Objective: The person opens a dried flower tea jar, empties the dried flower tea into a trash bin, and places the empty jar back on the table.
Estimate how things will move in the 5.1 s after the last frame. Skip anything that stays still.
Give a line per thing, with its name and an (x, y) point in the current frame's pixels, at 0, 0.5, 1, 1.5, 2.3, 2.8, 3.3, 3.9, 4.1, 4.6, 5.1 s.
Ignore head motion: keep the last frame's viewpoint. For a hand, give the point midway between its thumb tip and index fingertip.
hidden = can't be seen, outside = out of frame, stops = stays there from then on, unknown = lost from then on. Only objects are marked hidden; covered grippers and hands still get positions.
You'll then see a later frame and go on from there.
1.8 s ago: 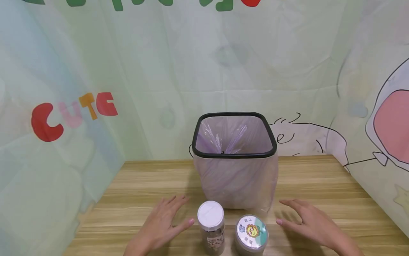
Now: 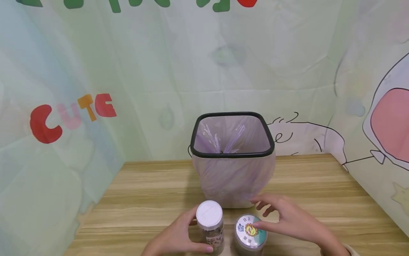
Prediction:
round white jar lid: (210, 214) (209, 214) (209, 214) (217, 216) (225, 218) (230, 219) (233, 220) stops
left hand: (205, 223) (209, 225) (209, 224) (213, 226) (215, 229) (217, 229) stops
right hand: (243, 211) (227, 209) (212, 211) (210, 216) (212, 217) (217, 220) stops

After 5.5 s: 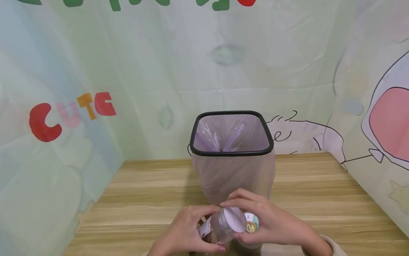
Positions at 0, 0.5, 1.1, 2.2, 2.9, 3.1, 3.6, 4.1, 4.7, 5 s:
right hand: (220, 220) (220, 227) (218, 222) (217, 224) (221, 226) (219, 228) (218, 223) stops

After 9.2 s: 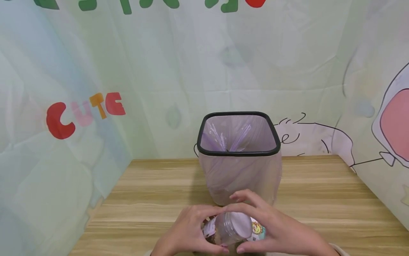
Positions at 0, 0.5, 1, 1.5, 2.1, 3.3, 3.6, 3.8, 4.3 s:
round white jar lid: (240, 224) (241, 224) (246, 223) (261, 219) (288, 217) (292, 239) stops
right hand: (224, 229) (224, 225) (229, 224) (244, 220) (271, 218) (272, 240) stops

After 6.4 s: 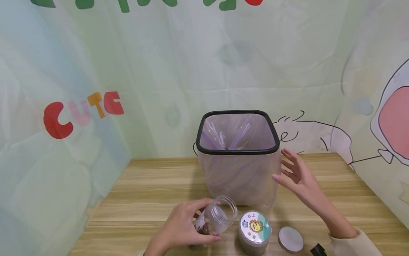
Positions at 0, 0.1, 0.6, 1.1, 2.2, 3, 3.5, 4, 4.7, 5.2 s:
tall clear jar of dried flower tea: (211, 221) (211, 221) (210, 221) (207, 218) (185, 194) (177, 173) (177, 162) (177, 154) (179, 147) (180, 141)
left hand: (212, 218) (212, 218) (211, 217) (209, 215) (186, 187) (178, 167) (176, 159) (175, 153) (177, 145) (178, 140)
right hand: (270, 161) (268, 157) (261, 142) stops

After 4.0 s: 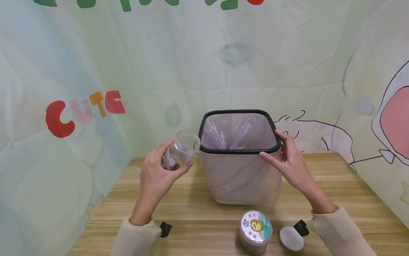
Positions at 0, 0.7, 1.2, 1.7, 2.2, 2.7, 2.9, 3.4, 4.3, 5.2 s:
tall clear jar of dried flower tea: (178, 154) (180, 146) (181, 141) (182, 137) (182, 133) (182, 131) (182, 129) (183, 127) (184, 123) (185, 121)
left hand: (177, 152) (178, 144) (179, 139) (180, 134) (181, 131) (183, 129) (184, 127) (185, 125) (188, 121) (189, 118)

